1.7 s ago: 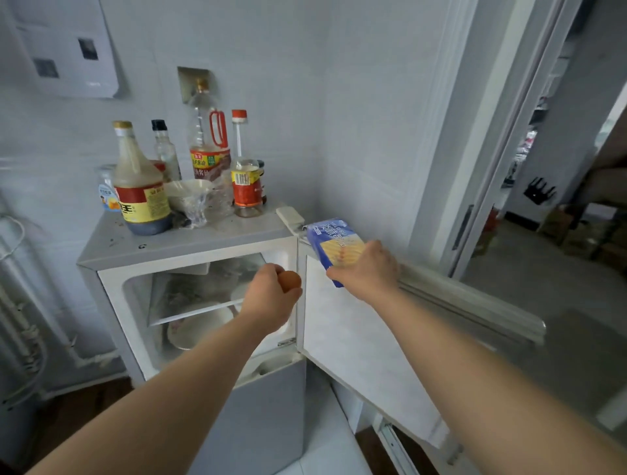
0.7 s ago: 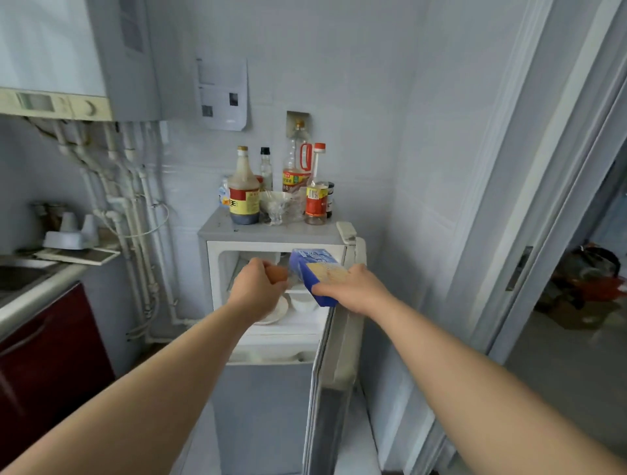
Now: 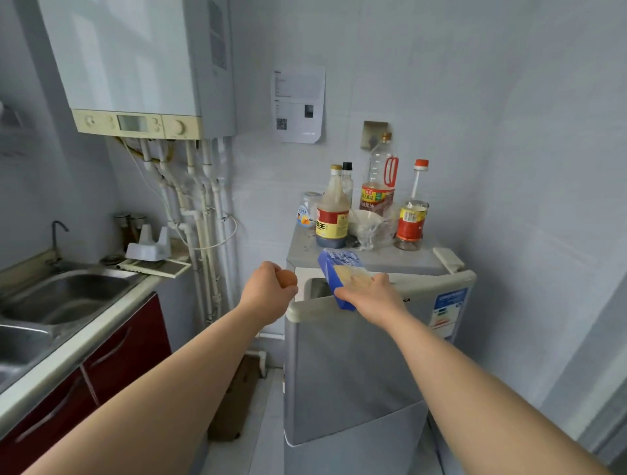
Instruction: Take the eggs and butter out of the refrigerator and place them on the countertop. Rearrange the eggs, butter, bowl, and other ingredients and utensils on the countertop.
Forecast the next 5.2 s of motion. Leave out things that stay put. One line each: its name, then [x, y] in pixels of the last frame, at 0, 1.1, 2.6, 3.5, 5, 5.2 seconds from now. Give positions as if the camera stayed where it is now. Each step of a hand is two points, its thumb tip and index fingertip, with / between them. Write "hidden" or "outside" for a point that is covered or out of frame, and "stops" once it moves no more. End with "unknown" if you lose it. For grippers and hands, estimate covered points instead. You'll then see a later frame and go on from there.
grey upper refrigerator door: [372, 357] [367, 328] hidden hidden hidden hidden
blue and yellow butter package: [344, 273] [295, 257] outside outside outside outside
brown egg: [286, 279] [265, 274] hidden hidden hidden hidden
left hand: [292, 284]/[279, 270] [272, 278]/[258, 266] unknown
right hand: [339, 292]/[369, 284] [287, 279]/[317, 264] unknown

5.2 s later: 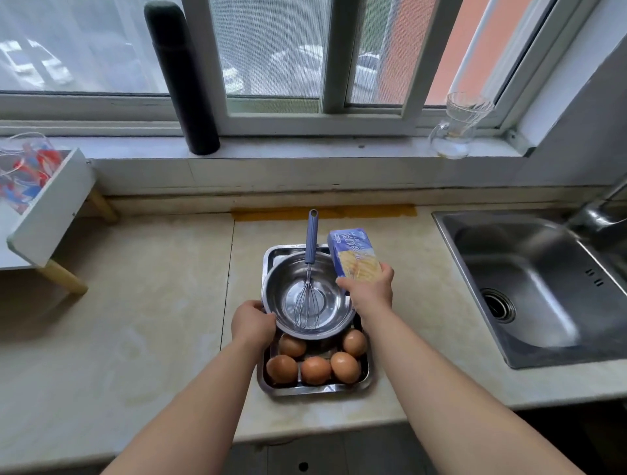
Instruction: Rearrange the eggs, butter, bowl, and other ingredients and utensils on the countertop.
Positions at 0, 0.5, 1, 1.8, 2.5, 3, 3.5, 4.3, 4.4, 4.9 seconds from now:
blue and yellow butter package: [355, 256] [369, 249] [422, 262] [517, 320] [511, 308] [515, 320] [518, 327] [491, 254] [479, 252] [456, 251]
steel mixing bowl: [310, 295] [319, 285] [364, 291] [452, 338] [450, 343] [462, 346] [465, 347] [462, 343] [458, 341] [458, 337]
whisk with blue handle: [310, 267] [322, 258] [370, 265] [464, 314] [466, 322] [482, 329] [484, 333] [478, 327] [475, 326] [480, 321]
left hand: [275, 317]/[275, 311] [284, 305]/[281, 294] [324, 310]/[319, 289] [410, 347]/[404, 326] [397, 348]/[388, 332] [418, 354]/[413, 344] [422, 350]/[416, 332] [408, 325]/[407, 319] [408, 315]/[405, 308] [412, 303]/[412, 300]
right hand: [335, 281]/[372, 266] [351, 274]/[388, 259] [399, 288]/[441, 276] [494, 342]/[531, 336] [494, 336]/[524, 324] [496, 346]/[528, 333] [513, 363]/[546, 338] [483, 280]/[518, 262] [473, 275]/[505, 261] [451, 275]/[482, 266]

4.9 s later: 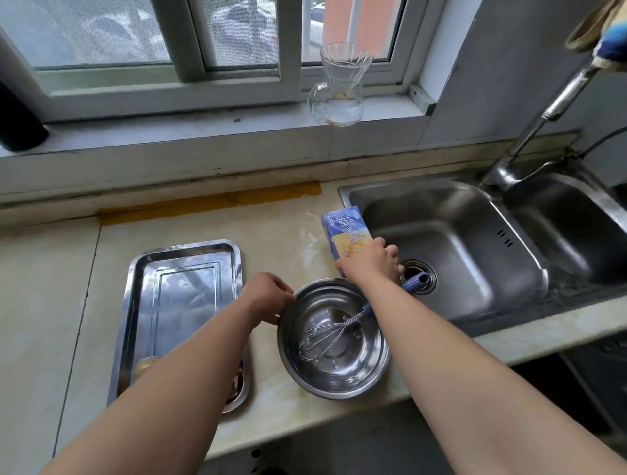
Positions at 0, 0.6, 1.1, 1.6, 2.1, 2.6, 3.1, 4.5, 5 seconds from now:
blue and yellow butter package: [348, 234] [345, 243] [310, 241] [279, 253] stops
brown egg: [146, 366] [146, 366] [146, 366] [146, 366] [146, 366] [151, 368] [156, 369] [188, 326] [304, 256]
brown egg: [224, 357] [224, 357] [224, 357] [224, 357] [224, 357] [224, 357] [223, 356] [251, 311] [348, 252]
left hand: [293, 302]/[292, 299] [291, 305]/[295, 303] [276, 293]/[280, 288] [263, 286]/[271, 272] [243, 292]/[253, 287] [183, 337]/[189, 316] [151, 378]/[145, 357] [188, 331]/[178, 310] [308, 264]/[303, 250]
right hand: [339, 263]/[375, 248] [333, 269]/[369, 253] [298, 267]/[334, 247] [261, 278]/[305, 257] [278, 274]/[314, 252] [262, 326]/[260, 303] [222, 355]/[232, 335] [239, 317]/[250, 307] [348, 251]/[352, 246]

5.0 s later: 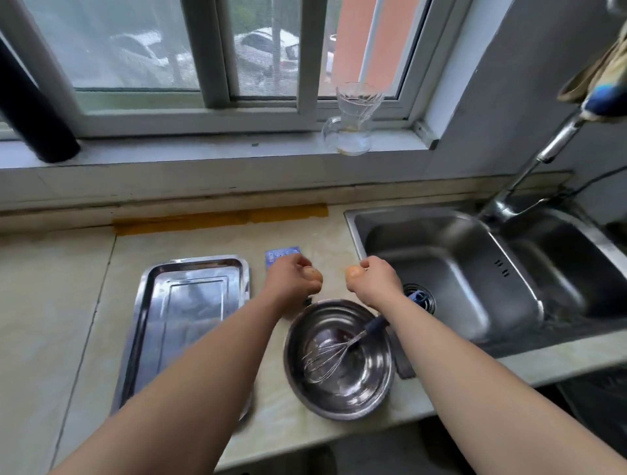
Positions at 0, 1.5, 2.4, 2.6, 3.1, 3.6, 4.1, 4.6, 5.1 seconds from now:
brown egg: [203, 401] [203, 401] [203, 401] [203, 401] [197, 396] [198, 395] [196, 370] [268, 291] [322, 264]
brown egg: [234, 379] [234, 379] [234, 379] [234, 379] [235, 379] [236, 379] [246, 354] [312, 277] [349, 255]
brown egg: [312, 275] [333, 287] [323, 291] stops
brown egg: [354, 273] [351, 283] [344, 287] stops
left hand: [315, 283]/[311, 269] [339, 283]/[331, 261] [201, 326]/[201, 307] [179, 379]/[177, 341] [180, 414]/[184, 369] [183, 415]/[187, 384] [191, 380]/[184, 361] [274, 303]/[262, 285] [325, 268]/[316, 253]
right hand: [354, 272]/[357, 268] [351, 277]/[356, 267] [244, 342]/[260, 311] [211, 377]/[226, 337] [198, 412]/[212, 376] [211, 410]/[217, 384] [221, 384]/[234, 356] [301, 292]/[310, 272] [348, 260]/[350, 245]

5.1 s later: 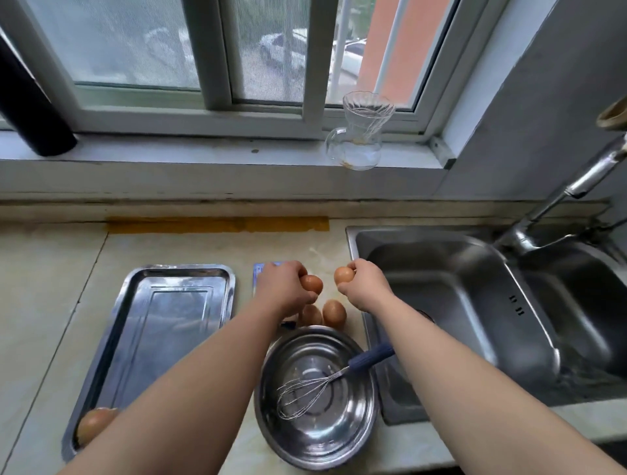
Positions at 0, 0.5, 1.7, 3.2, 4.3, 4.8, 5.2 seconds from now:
brown egg: [97, 427] [97, 427] [97, 427] [103, 425] [138, 399] [208, 356] [307, 287]
brown egg: [344, 276] [337, 281] [336, 283] [334, 291] stops
left hand: [313, 291]/[306, 273] [318, 292]/[312, 280] [321, 288]/[312, 271] [100, 444]/[111, 399] [149, 417]/[151, 367] [194, 385]/[186, 337] [226, 345]/[215, 332]
right hand: [340, 284]/[345, 268] [339, 285]/[339, 278] [336, 285]/[340, 268] [167, 400]/[181, 370] [130, 404]/[147, 401] [196, 366]/[211, 348] [301, 297]/[313, 273]

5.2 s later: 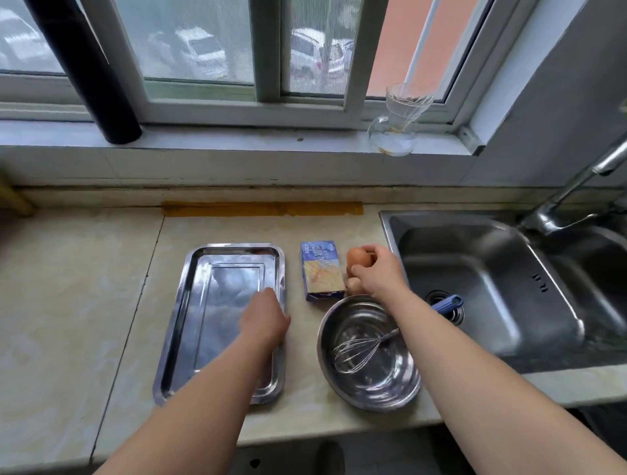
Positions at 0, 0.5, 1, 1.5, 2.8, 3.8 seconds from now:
brown egg: [359, 259] [353, 242] [350, 249] stops
rectangular steel tray: [225, 318] [216, 317] [202, 305] [198, 304] [204, 301] [166, 327]
left hand: [286, 311]/[273, 301] [273, 301]/[272, 292] [254, 299]/[254, 290] [244, 306]/[245, 297] [137, 354]/[129, 344] [46, 377]/[52, 366]
right hand: [354, 267]/[361, 247] [356, 246]/[355, 228] [350, 250]/[349, 238] [349, 246]/[345, 227] [261, 288]/[274, 281] [228, 351]/[237, 343]

